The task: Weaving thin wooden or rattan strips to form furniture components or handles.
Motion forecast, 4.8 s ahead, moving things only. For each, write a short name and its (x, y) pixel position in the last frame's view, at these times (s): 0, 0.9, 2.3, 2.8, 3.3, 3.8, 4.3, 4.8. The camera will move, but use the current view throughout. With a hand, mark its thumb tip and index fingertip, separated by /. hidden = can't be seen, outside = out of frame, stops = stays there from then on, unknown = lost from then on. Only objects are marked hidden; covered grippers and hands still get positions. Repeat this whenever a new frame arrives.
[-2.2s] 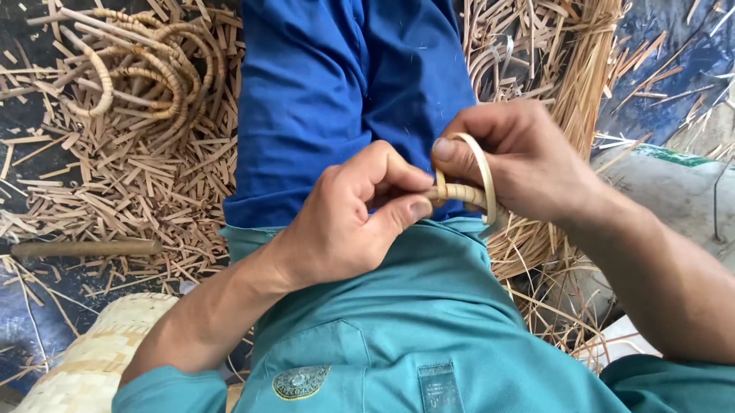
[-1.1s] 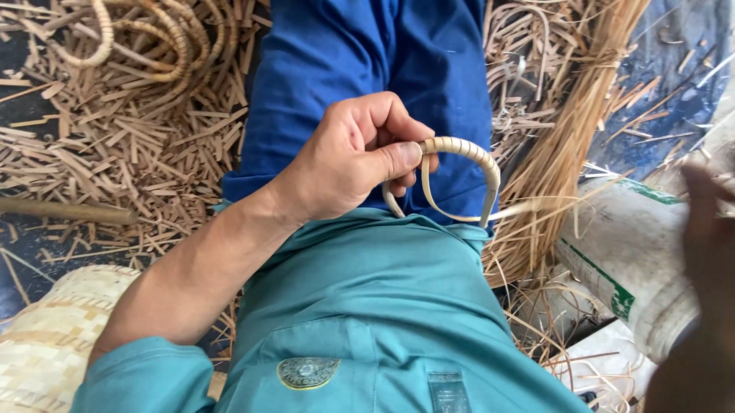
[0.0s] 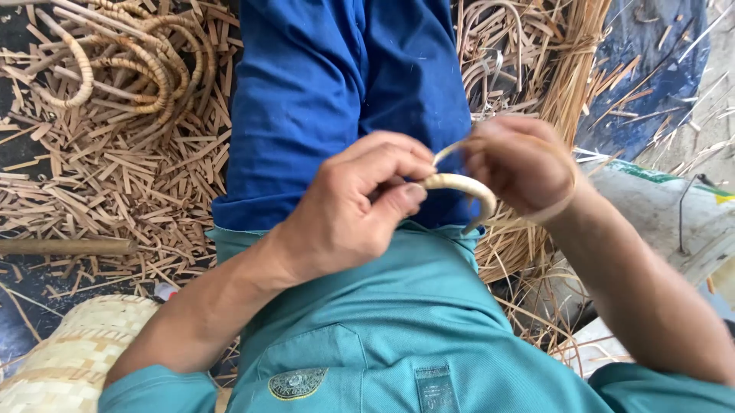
U-shaped rattan handle: (442, 181) (390, 143) (364, 277) (428, 172) (426, 147) (382, 111) (364, 99) (349, 114)
thin rattan strip: (505, 138) (510, 182) (523, 236) (435, 177) (422, 170) (348, 116) (371, 138) (375, 148)
left hand: (421, 190)/(430, 178) (360, 157)/(363, 152) (361, 291)/(378, 257) (438, 189)/(431, 155) (416, 158)/(427, 134) (363, 126)/(369, 102) (349, 116)/(349, 108) (319, 118)/(336, 107)
right hand: (481, 139)/(473, 164) (701, 207)/(639, 169) (399, 323)/(381, 275) (452, 202)/(435, 176) (434, 190)/(421, 167) (384, 109)/(376, 112) (388, 182)/(391, 166) (402, 182)/(385, 198)

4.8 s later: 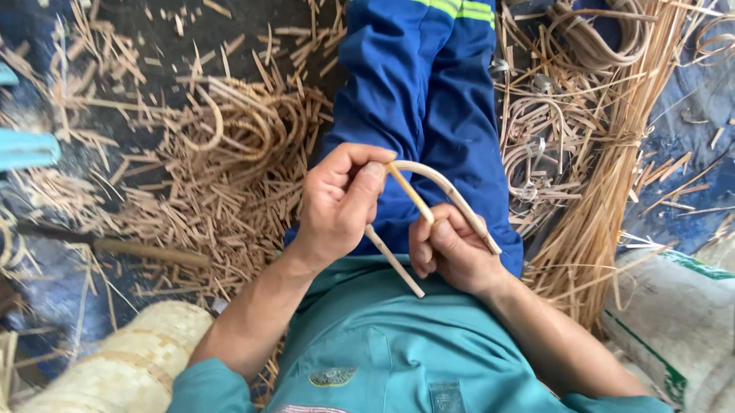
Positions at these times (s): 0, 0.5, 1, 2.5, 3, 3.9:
U-shaped rattan handle: (396, 165) (420, 200) (396, 186) (373, 192) (379, 202) (365, 196)
thin rattan strip: (413, 195) (421, 179) (397, 217) (379, 218) (383, 179) (379, 215)
left hand: (374, 166)/(387, 159) (407, 198)/(417, 195) (382, 188)/(389, 184) (366, 196)/(370, 190) (369, 204)/(370, 197) (364, 199)/(366, 190)
right hand: (432, 225)/(417, 237) (428, 173)/(424, 185) (406, 249)/(395, 249) (394, 258)/(389, 244) (395, 166)/(396, 165) (399, 256)/(392, 239)

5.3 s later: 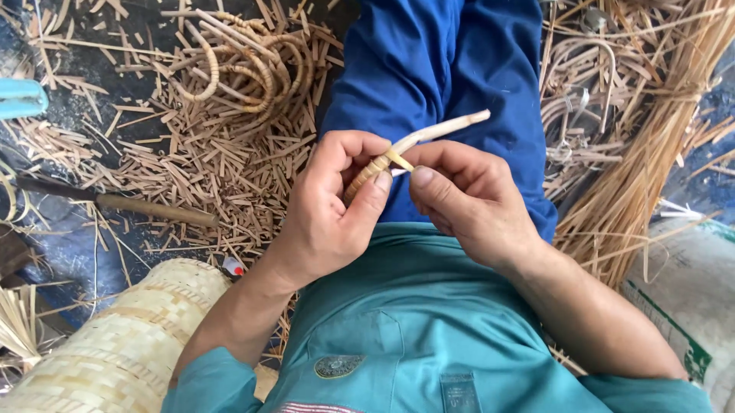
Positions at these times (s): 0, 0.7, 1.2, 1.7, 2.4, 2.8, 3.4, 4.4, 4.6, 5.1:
U-shaped rattan handle: (370, 172) (360, 166) (381, 226) (389, 164) (391, 169) (388, 182) (398, 155) (383, 104) (443, 117) (422, 102)
thin rattan strip: (401, 162) (391, 176) (412, 233) (402, 172) (403, 174) (396, 180) (416, 166) (440, 138) (502, 215) (487, 205)
left hand: (379, 173)/(375, 151) (362, 166)/(360, 149) (387, 247)/(384, 218) (377, 176)/(379, 161) (376, 171)/(387, 164) (385, 176)/(392, 170) (387, 156)/(401, 150) (376, 107)/(391, 94) (404, 126)/(420, 103) (413, 106)/(429, 93)
right hand: (420, 176)/(400, 167) (409, 202)/(405, 201) (433, 247)/(428, 248) (416, 178)/(407, 187) (421, 191)/(413, 189) (409, 177)/(412, 163) (426, 187)/(420, 174) (510, 196)/(500, 170) (566, 297)/(554, 282) (452, 155)/(456, 121)

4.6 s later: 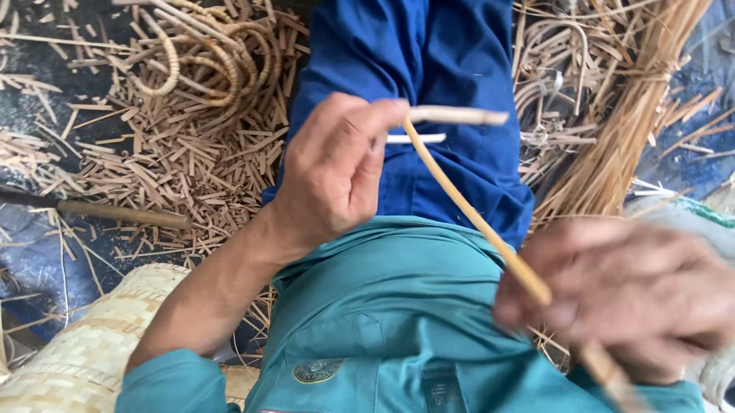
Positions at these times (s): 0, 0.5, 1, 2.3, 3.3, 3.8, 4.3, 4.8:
U-shaped rattan handle: (413, 114) (392, 98) (374, 82) (415, 182) (418, 192) (420, 192) (421, 190) (423, 187)
thin rattan strip: (477, 220) (465, 205) (420, 159) (582, 132) (454, 188) (452, 189) (457, 189) (447, 188)
left hand: (373, 124)/(388, 100) (382, 102)/(398, 88) (359, 79)/(380, 67) (426, 196)/(424, 174) (427, 199)/(439, 176) (427, 202)/(441, 181) (432, 197)/(445, 182) (433, 193)/(445, 175)
right hand: (545, 306)/(531, 293) (427, 153)/(427, 118) (422, 156)/(416, 135) (609, 125)/(632, 94) (475, 165)/(462, 164) (473, 167)/(464, 169) (477, 176)/(473, 171) (465, 170)/(451, 173)

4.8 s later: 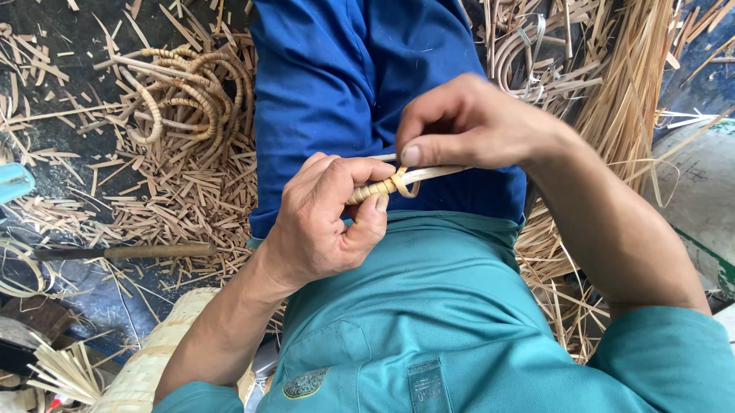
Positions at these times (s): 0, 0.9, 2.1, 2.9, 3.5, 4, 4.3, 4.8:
thin rattan strip: (403, 184) (406, 170) (410, 178) (392, 172) (405, 178) (404, 181) (405, 186) (408, 168)
left hand: (382, 194)/(384, 175) (376, 189)/(383, 162) (373, 190)/(380, 168) (371, 184)/(373, 160) (372, 188)/(382, 168) (377, 190)/(387, 167) stops
right hand: (412, 162)/(406, 166) (409, 192)/(385, 147) (437, 168)/(427, 158) (392, 183)/(384, 141) (422, 163)/(415, 152) (429, 172)/(418, 164) (414, 174)/(403, 158) (411, 213)/(417, 184)

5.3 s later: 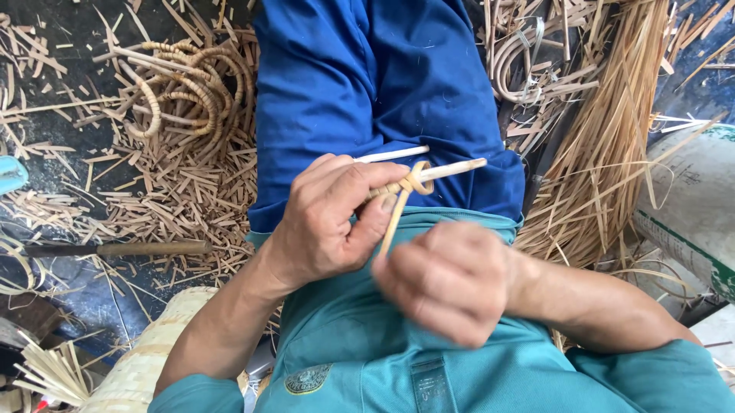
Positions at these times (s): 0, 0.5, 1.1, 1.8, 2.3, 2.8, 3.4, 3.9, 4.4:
U-shaped rattan handle: (385, 189) (377, 195) (379, 199) (345, 189) (371, 226) (382, 230) (370, 217) (373, 224) (356, 239)
thin rattan strip: (396, 215) (377, 237) (371, 244) (349, 244) (383, 262) (387, 261) (361, 231) (358, 240) (378, 228)
left hand: (390, 198)/(397, 172) (385, 196)/(391, 173) (388, 200)/(391, 177) (386, 230)/(396, 206) (390, 230)/(394, 200) (409, 245)/(398, 211) (396, 236)/(394, 214) (385, 240)/(384, 222) (390, 249)/(393, 222)
right hand: (395, 242)/(386, 247) (408, 203)/(414, 160) (408, 209)/(411, 179) (397, 228)/(423, 204) (425, 238)/(434, 224) (429, 217)/(436, 236) (431, 231)/(444, 243) (419, 229)/(421, 227) (396, 234)/(397, 228)

